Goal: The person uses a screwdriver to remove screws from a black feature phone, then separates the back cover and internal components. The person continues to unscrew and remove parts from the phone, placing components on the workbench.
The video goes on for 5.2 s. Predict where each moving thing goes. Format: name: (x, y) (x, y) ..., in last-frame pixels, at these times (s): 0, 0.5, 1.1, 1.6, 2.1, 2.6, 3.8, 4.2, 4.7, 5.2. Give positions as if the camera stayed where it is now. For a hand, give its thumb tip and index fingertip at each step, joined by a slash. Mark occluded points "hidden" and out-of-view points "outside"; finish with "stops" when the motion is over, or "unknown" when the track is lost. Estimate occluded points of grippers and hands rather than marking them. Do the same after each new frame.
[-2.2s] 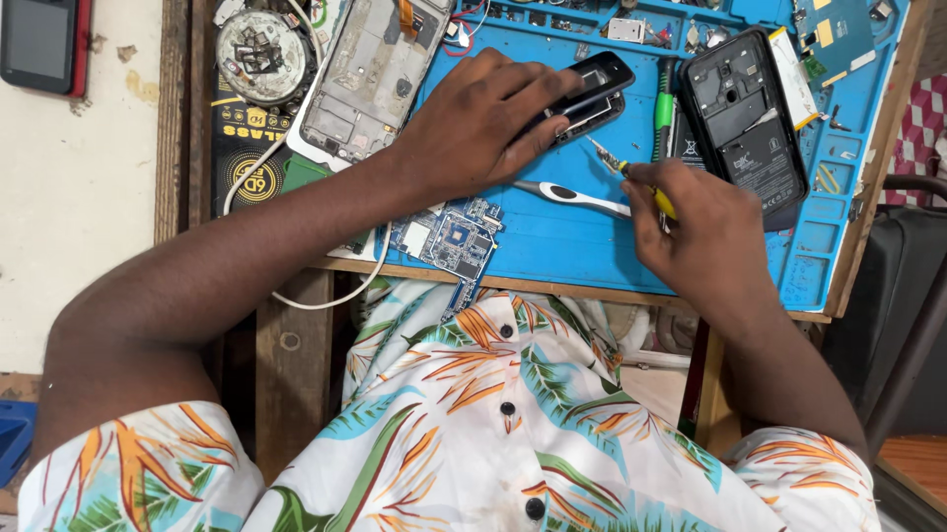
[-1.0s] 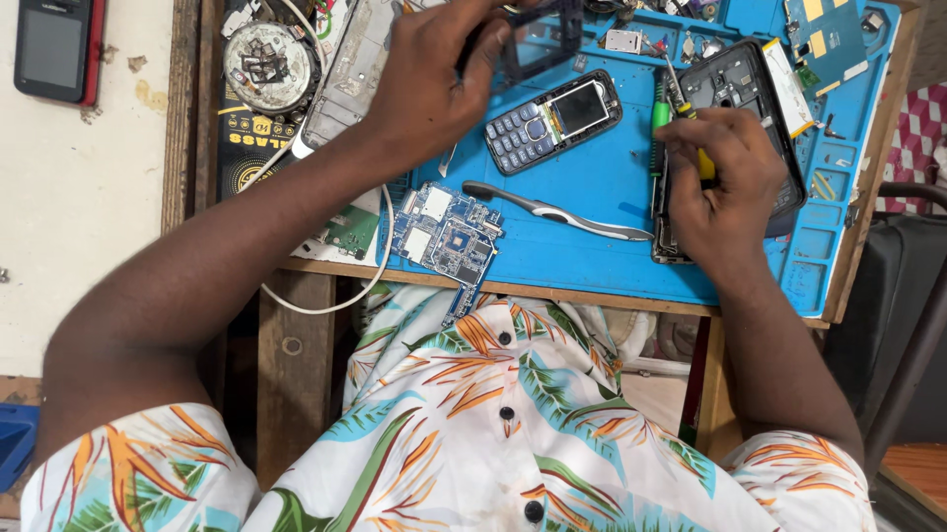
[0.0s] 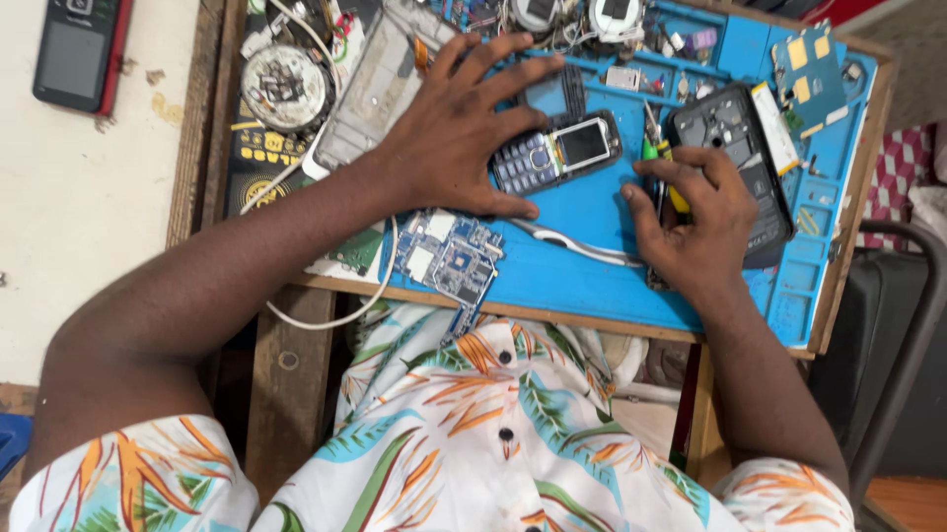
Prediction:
yellow-handled screwdriver: (670, 180) (666, 186) (672, 180) (677, 173) (657, 164) (648, 155) (622, 172) (660, 175) (696, 183) (748, 183)
feature phone keypad: (524, 164) (525, 169) (532, 163) (531, 164) (527, 162) (527, 175) (514, 177) (481, 164) (446, 147) (411, 129)
feature phone circuit board with screen: (568, 149) (570, 166) (574, 171) (576, 170) (571, 156) (570, 167) (559, 174) stops
black feature phone back housing: (558, 158) (559, 171) (566, 169) (567, 165) (563, 158) (560, 170) (551, 178) (555, 182) stops
left hand: (531, 217)/(535, 122) (526, 210)/(538, 133) (530, 201)/(561, 137) (530, 201)/(565, 139) (537, 199)/(554, 125) (541, 212)/(545, 137) (524, 201)/(551, 137) (507, 149)/(533, 102) (469, 138)/(471, 121) (550, 219)/(554, 137)
right hand: (630, 190)/(645, 171) (623, 196)/(640, 173) (630, 196)/(646, 175) (626, 197)/(651, 172) (609, 201)/(632, 155) (599, 204)/(619, 159) (589, 227)/(598, 174) (617, 201)/(633, 163) (676, 177)/(674, 175) (740, 173)/(717, 171)

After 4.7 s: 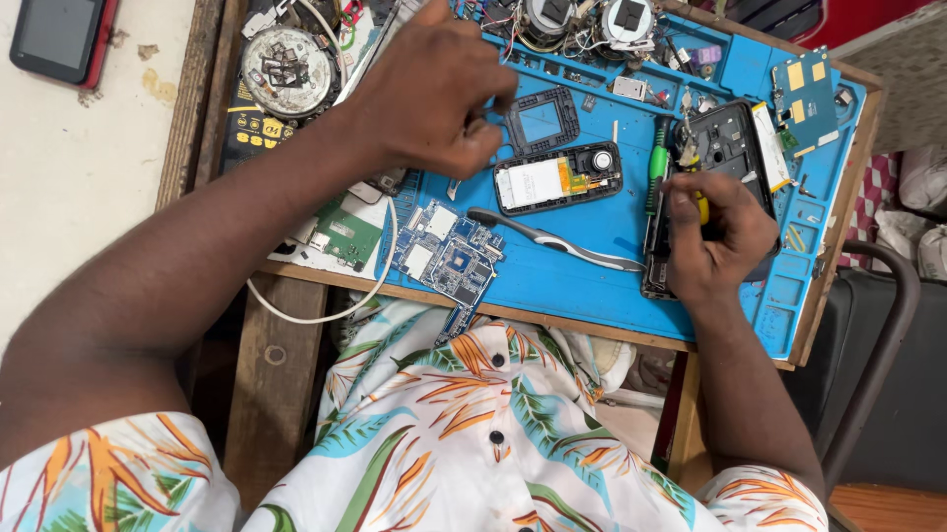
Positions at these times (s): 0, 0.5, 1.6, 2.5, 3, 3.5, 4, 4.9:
yellow-handled screwdriver: (697, 192) (746, 195) (706, 201) (703, 189) (695, 191) (713, 189) (729, 196) (705, 199)
feature phone keypad: (456, 140) (421, 121) stops
left hand: (475, 130)/(479, 113) (553, 219)/(563, 136) (528, 219)/(568, 146) (531, 215)/(569, 149) (541, 222)/(551, 155) stops
right hand: (678, 185)/(676, 182) (741, 184)/(716, 181) (680, 186)/(680, 183) (681, 179)/(674, 169) (671, 182)/(668, 172) (694, 176)/(688, 180) (720, 184)/(707, 193) (681, 187)/(679, 192)

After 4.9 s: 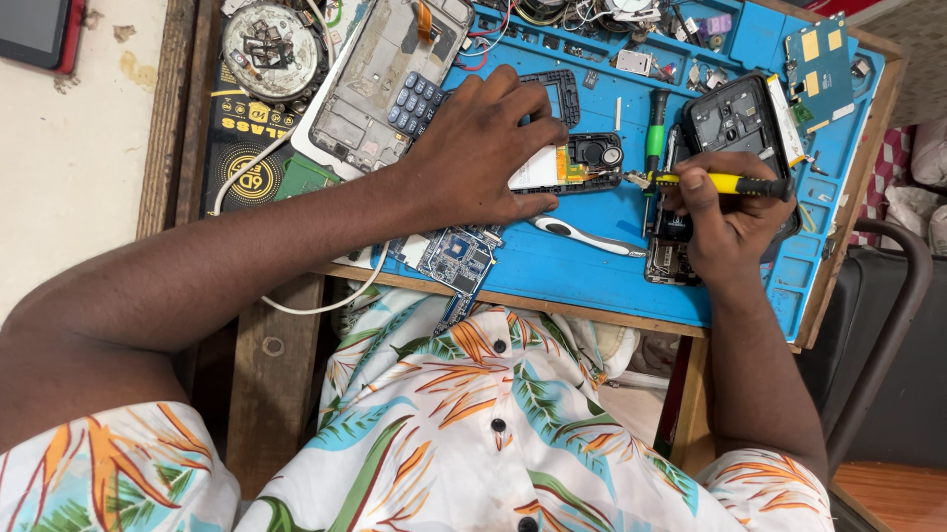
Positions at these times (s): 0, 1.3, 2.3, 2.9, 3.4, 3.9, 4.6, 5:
yellow-handled screwdriver: (715, 183) (626, 221) (625, 220) (667, 246) (711, 186) (631, 153) stops
left hand: (549, 208)/(553, 140) (538, 203)/(540, 137) (542, 202)/(544, 137) (533, 204)/(542, 141) (532, 203)/(543, 140) (541, 207)/(560, 148) (535, 159)/(560, 125) (536, 153)/(560, 128)
right hand: (690, 171)/(688, 176) (614, 222)/(622, 233) (616, 224)/(616, 230) (645, 222)/(659, 225) (695, 200)/(703, 174) (581, 220)/(608, 158) (593, 214)/(612, 157) (592, 215)/(612, 156)

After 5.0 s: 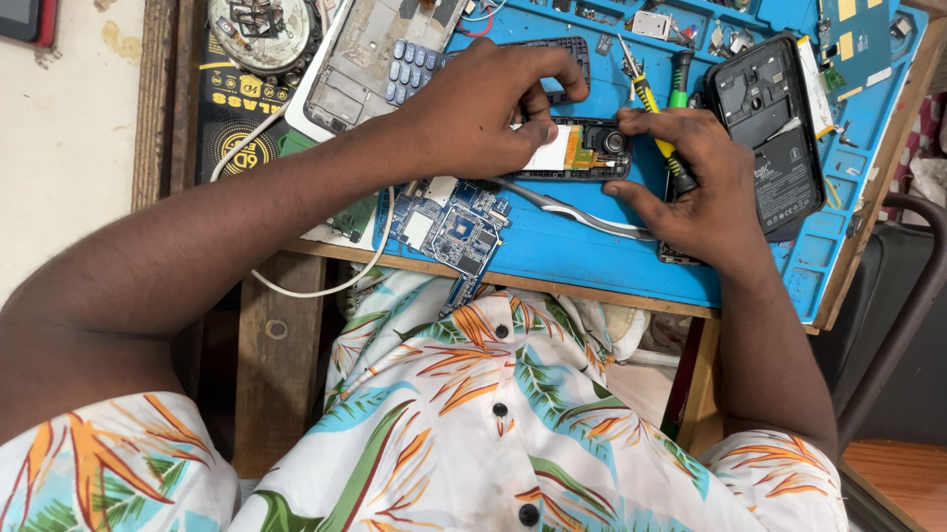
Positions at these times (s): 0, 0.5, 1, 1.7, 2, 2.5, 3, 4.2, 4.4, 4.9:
yellow-handled screwdriver: (656, 123) (656, 118) (655, 120) (655, 124) (655, 126) (657, 140) (666, 115) (657, 146) (660, 143) (698, 142)
left hand: (544, 125)/(569, 96) (542, 126)/(570, 96) (547, 125)/(569, 95) (549, 122)/(573, 100) (548, 127)/(574, 107) (544, 123)/(571, 117) (547, 131)/(583, 113) (557, 119)/(587, 93) (556, 118)/(583, 92) (544, 118)/(564, 98)
right hand: (604, 191)/(626, 127) (605, 190)/(630, 126) (605, 191)/(629, 130) (605, 191)/(630, 139) (604, 192)/(626, 143) (606, 190)/(628, 159) (602, 204)/(635, 134) (639, 154)/(646, 151) (642, 154)/(648, 146) (685, 153)/(694, 120)

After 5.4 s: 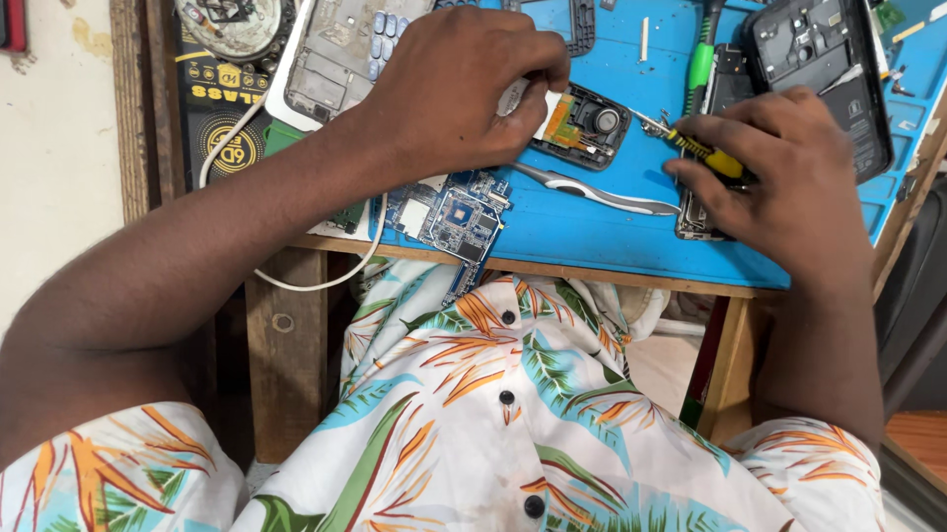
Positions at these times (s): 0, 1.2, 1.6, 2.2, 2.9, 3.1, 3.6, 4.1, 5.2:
yellow-handled screwdriver: (710, 155) (677, 175) (680, 167) (693, 174) (735, 104) (758, 83) (661, 72) (658, 44) (670, 28)
feature phone circuit board with screen: (561, 118) (550, 120) (554, 106) (537, 108) (556, 75) (559, 92) (567, 133) (580, 101) (570, 81)
left hand: (530, 93)/(539, 82) (531, 84)/(529, 76) (543, 103)/(534, 68) (530, 95)/(527, 75) (556, 101)/(558, 69) (537, 89)/(567, 71) (542, 142)/(568, 131) (549, 134)/(538, 126) (549, 123)/(592, 30)
right hand: (683, 172)/(694, 134) (648, 183)/(652, 160) (654, 174)/(660, 150) (667, 183)/(669, 157) (743, 117)/(749, 107) (692, 129)/(683, 122) (588, 179)/(598, 86) (574, 150)/(597, 74) (590, 132)/(615, 52)

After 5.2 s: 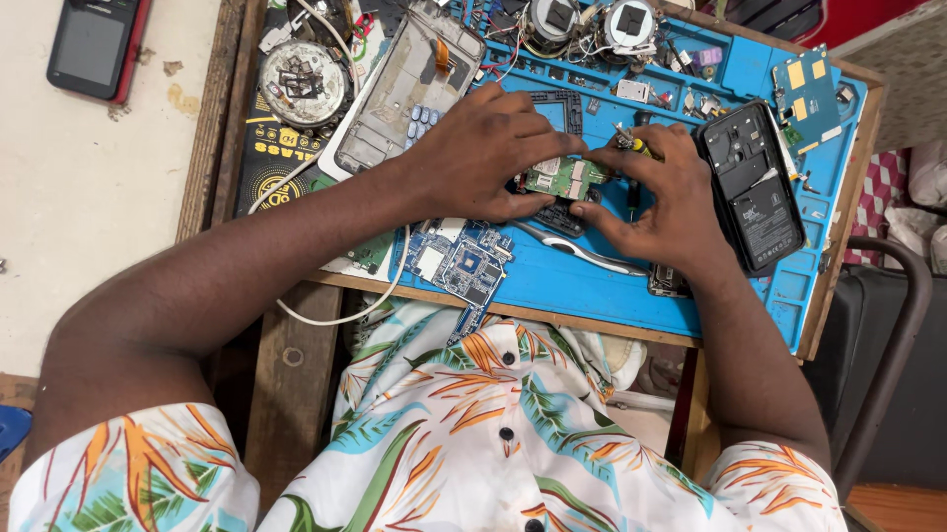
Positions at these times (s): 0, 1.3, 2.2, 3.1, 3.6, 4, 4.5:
yellow-handled screwdriver: (636, 145) (657, 148) (654, 178) (691, 155) (686, 161) (674, 171) (675, 177)
feature phone circuit board with screen: (562, 176) (562, 150) (565, 180) (550, 184) (548, 186) stops
black feature phone back housing: (550, 217) (548, 202) (537, 260) stops
green and black screwdriver: (638, 166) (638, 166) (638, 166) (638, 166) (638, 166) (650, 158) (653, 151)
opened black smartphone: (752, 186) (752, 186) (752, 186) (752, 186) (781, 188) (767, 187) (767, 187)
left hand: (545, 206)/(580, 142) (547, 177)/(560, 126) (551, 207)/(544, 170) (546, 209)/(533, 166) (547, 219)/(532, 168) (518, 225)/(553, 163) (519, 226)/(538, 170)
right hand: (577, 215)/(596, 158) (578, 194)/(605, 160) (599, 214)/(605, 201) (675, 132)/(677, 127) (655, 147)/(670, 126) (626, 167)/(666, 120) (659, 149)/(668, 111)

